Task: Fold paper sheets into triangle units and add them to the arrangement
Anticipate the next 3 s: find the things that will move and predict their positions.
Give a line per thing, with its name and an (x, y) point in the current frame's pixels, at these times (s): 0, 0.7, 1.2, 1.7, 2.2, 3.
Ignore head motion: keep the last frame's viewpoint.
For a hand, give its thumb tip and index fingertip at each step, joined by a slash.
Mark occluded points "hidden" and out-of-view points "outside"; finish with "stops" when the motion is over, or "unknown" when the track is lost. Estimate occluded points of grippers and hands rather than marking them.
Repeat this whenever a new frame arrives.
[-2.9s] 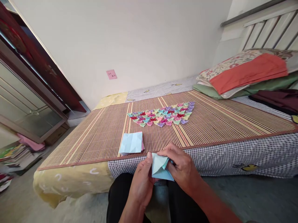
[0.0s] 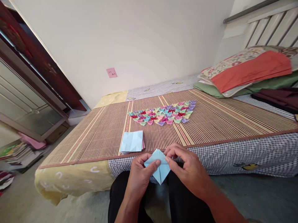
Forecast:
light blue folded paper sheet: (159, 167) (162, 169) (164, 167) (167, 162) (169, 166) (170, 166)
left hand: (161, 159)/(160, 163) (164, 161)/(156, 161) (163, 159)/(157, 157) (162, 159)/(157, 160) (168, 159)/(161, 168) (168, 158)/(162, 152)
right hand: (167, 156)/(171, 163) (167, 157)/(172, 167) (168, 155)/(172, 164) (175, 150)/(175, 158) (173, 152)/(177, 162) (173, 153)/(176, 158)

